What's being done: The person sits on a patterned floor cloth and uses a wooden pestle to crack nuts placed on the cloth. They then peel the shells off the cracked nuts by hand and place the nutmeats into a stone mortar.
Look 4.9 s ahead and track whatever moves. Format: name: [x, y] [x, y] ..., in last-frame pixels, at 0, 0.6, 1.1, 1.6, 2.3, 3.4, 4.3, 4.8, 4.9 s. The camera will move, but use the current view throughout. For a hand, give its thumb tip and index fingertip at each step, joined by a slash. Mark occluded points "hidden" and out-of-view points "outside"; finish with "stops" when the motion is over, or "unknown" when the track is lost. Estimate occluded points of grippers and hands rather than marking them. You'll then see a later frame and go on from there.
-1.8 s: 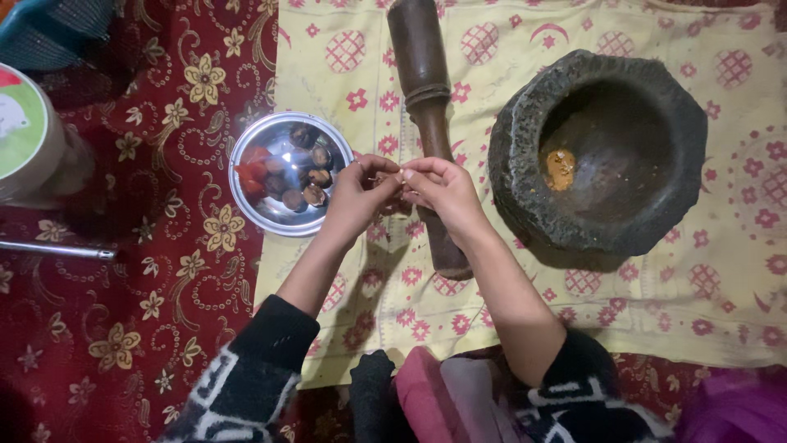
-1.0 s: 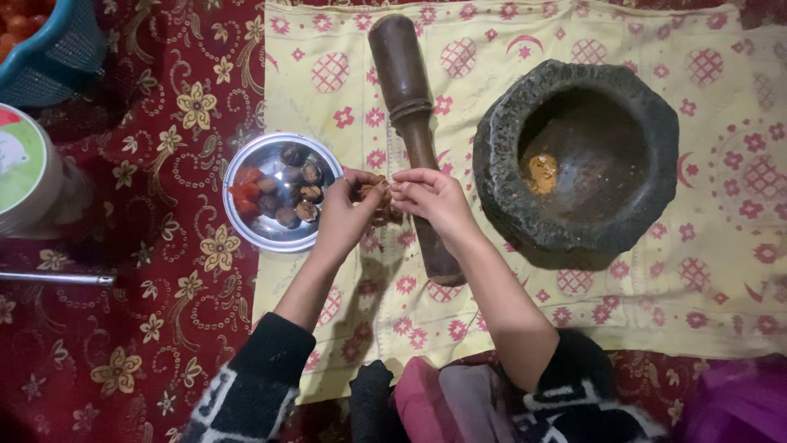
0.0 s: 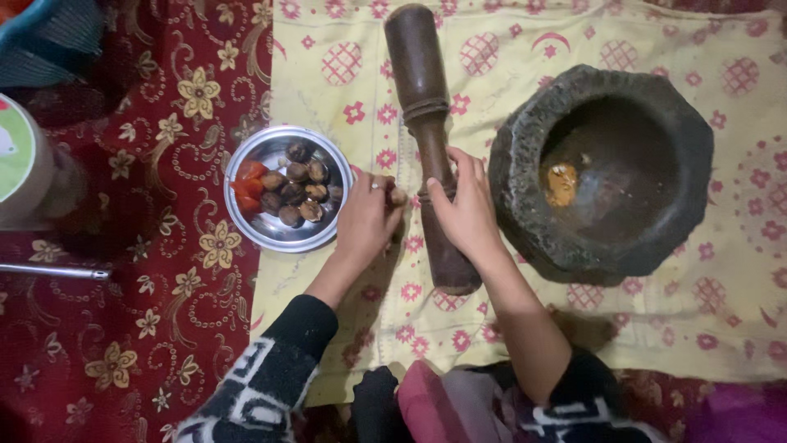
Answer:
dark wooden pestle: [432, 150] [434, 187] [434, 216] [408, 225] [433, 205] [422, 215] stops
brown walnut: hidden hidden hidden hidden [368, 144] [388, 194] [387, 190] [383, 188] [381, 196]
left hand: [399, 209]/[389, 188] [374, 162]/[364, 150] [373, 157]/[360, 136] [326, 161]/[320, 150] [356, 158]/[351, 138] [373, 183]/[381, 176] [372, 187]/[387, 181] [360, 184]/[380, 180] [367, 186]/[385, 180]
right hand: [430, 180]/[448, 144] [429, 217]/[448, 173] [424, 234]/[456, 179] [403, 240]/[428, 182] [426, 217]/[463, 172] [380, 208]/[376, 171] [400, 194]/[396, 179] [418, 182]/[406, 172] [417, 186]/[407, 175]

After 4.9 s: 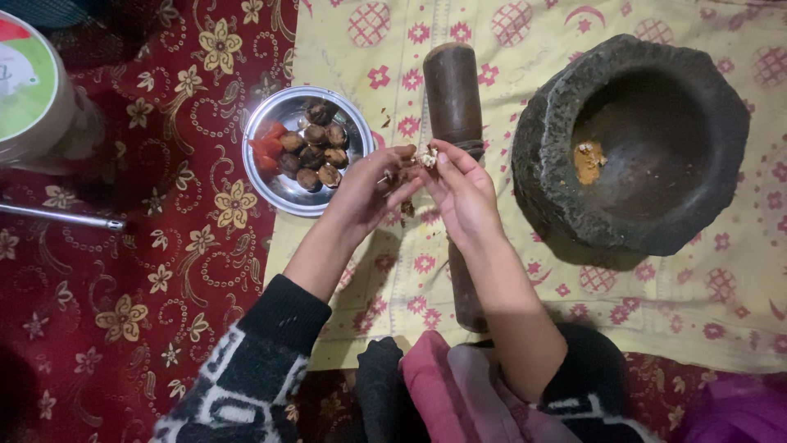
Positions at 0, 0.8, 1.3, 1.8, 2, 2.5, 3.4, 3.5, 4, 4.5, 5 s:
brown walnut: [406, 166] [401, 163] [401, 166] [401, 170] [401, 170] [411, 172] [417, 159] [414, 159] [410, 167] [441, 160] [494, 166]
left hand: [394, 154]/[411, 149] [416, 167]/[413, 153] [417, 170]/[412, 155] [415, 174]/[417, 167] [416, 173]/[419, 164] [411, 174]/[418, 165] [417, 162]/[420, 158] [416, 162]/[418, 155] [417, 165]/[415, 162] [431, 159]/[439, 159] [488, 163]/[496, 167]
right hand: [444, 157]/[434, 146] [433, 162]/[426, 146] [430, 165]/[424, 152] [432, 167]/[425, 156] [433, 166]/[425, 157] [441, 166]/[426, 157] [433, 168]/[430, 153] [434, 167]/[430, 149] [433, 163]/[429, 155] [483, 162]/[470, 147] [591, 173]/[580, 150]

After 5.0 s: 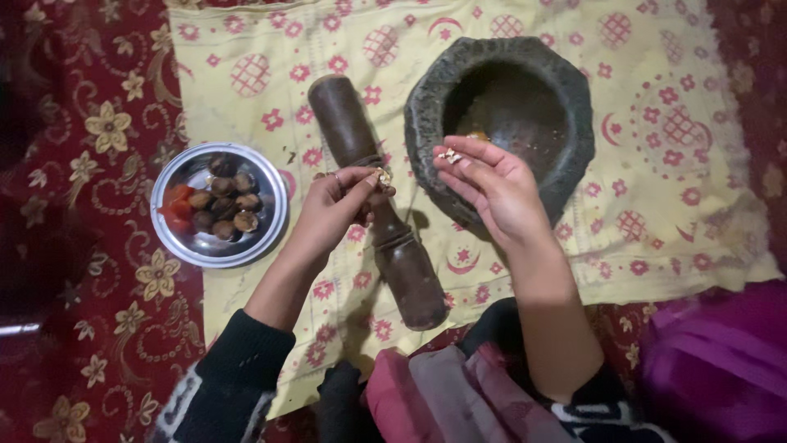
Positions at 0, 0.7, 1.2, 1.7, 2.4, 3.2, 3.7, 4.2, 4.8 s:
brown walnut: [384, 177] [431, 181] [422, 180] [421, 181] [425, 184] [395, 187] [365, 191] [384, 182] hidden
left hand: [371, 177]/[385, 178] [422, 178]/[432, 177] [414, 178]/[424, 179] [411, 180]/[421, 181] [416, 181]/[427, 182] [387, 191]/[397, 180] [357, 199]/[361, 180] [354, 202]/[362, 191] [332, 197]/[341, 198]
right hand: [463, 160]/[449, 142] [514, 138]/[509, 124] [513, 134]/[506, 124] [515, 134]/[511, 125] [509, 136]/[501, 124] [437, 170]/[425, 159] [371, 200]/[360, 179] [392, 189]/[380, 165] [491, 129]/[493, 107]

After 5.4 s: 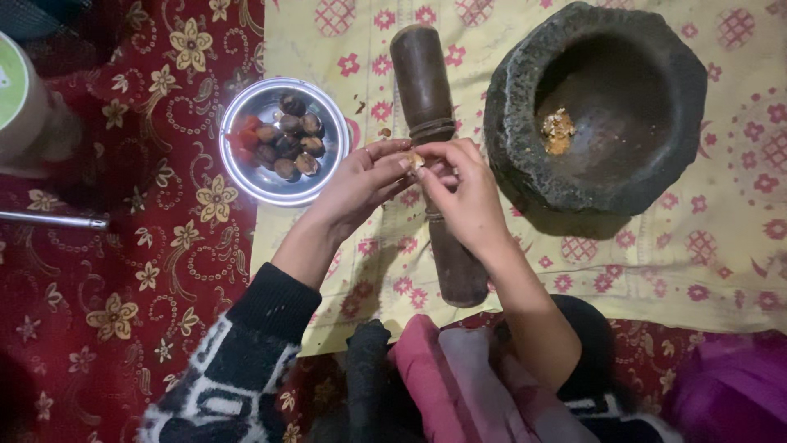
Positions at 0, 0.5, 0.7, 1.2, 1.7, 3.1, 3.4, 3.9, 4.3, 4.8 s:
brown walnut: [416, 162] [416, 159] [415, 159] [409, 161] [417, 156] [475, 171] [485, 173] [575, 175] [613, 191] [435, 170]
left hand: [401, 161]/[409, 148] [408, 160]/[416, 157] [416, 169]/[418, 158] [411, 170]/[414, 149] [420, 175]/[416, 146] [431, 160]/[441, 149] [433, 159]/[446, 150] [512, 129]/[526, 116] [550, 104]/[559, 76] [380, 167]/[389, 164]
right hand: [421, 174]/[419, 151] [425, 167]/[417, 145] [427, 162]/[417, 144] [417, 159]/[411, 150] [433, 149]/[435, 144] [441, 165]/[444, 158] [455, 161]/[452, 156] [551, 156]/[551, 150] [586, 169]/[586, 165] [420, 176]/[415, 143]

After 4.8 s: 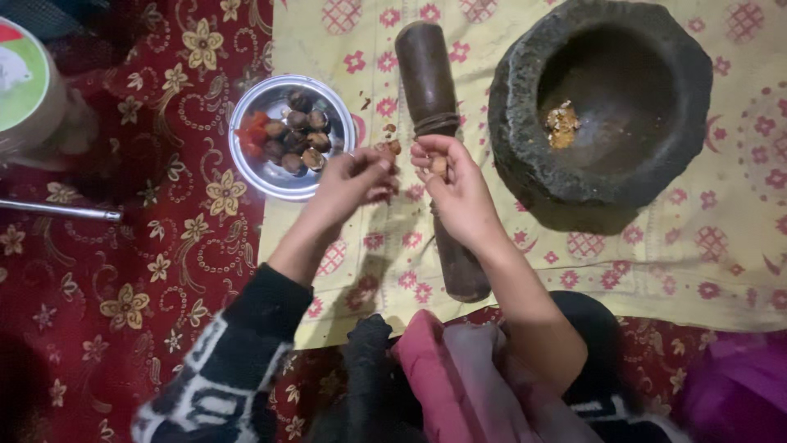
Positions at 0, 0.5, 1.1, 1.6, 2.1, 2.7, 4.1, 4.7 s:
brown walnut: [438, 166] [421, 167] [417, 162] [419, 166] [421, 171] [426, 167] [537, 144] [513, 144]
left hand: [384, 163]/[392, 160] [406, 163]/[416, 157] [405, 164]/[413, 150] [408, 169]/[420, 160] [410, 171]/[424, 167] [413, 165]/[427, 168] [522, 149]/[534, 133] [516, 153]/[512, 165]
right hand: [423, 171]/[418, 139] [408, 179]/[412, 118] [416, 173]/[417, 154] [419, 179]/[424, 162] [419, 180]/[425, 165] [425, 180]/[436, 169] [575, 146]/[578, 128] [527, 143]/[523, 132]

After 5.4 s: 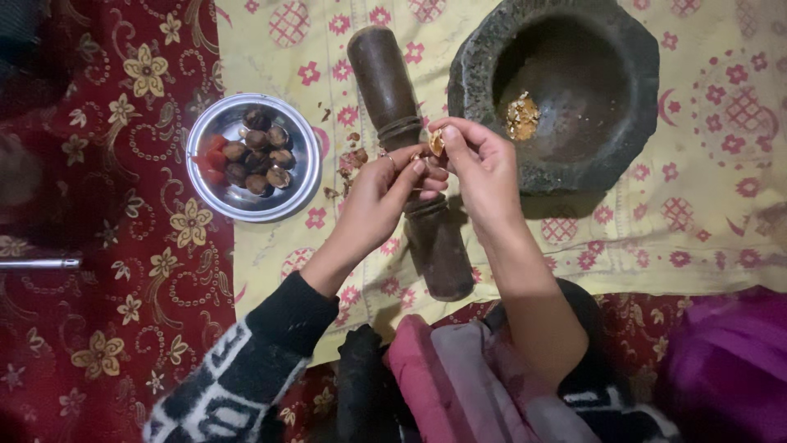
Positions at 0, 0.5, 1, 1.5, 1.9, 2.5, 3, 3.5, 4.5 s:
brown walnut: [437, 141] [411, 152] [397, 151] [403, 155] [406, 160] [404, 159] [406, 162] [402, 164] [367, 165]
left hand: [418, 161]/[437, 148] [391, 153]/[410, 149] [390, 158]/[398, 146] [396, 163]/[402, 151] [400, 172]/[399, 157] [391, 164]/[399, 153] [393, 166]/[402, 157] [381, 157]/[394, 154] [389, 161]/[387, 156]
right hand: [447, 129]/[432, 128] [420, 142]/[404, 131] [402, 162]/[407, 137] [406, 163]/[402, 143] [407, 165]/[401, 149] [395, 175]/[398, 152] [395, 175]/[401, 155] [417, 155]/[410, 138] [421, 157]/[418, 151]

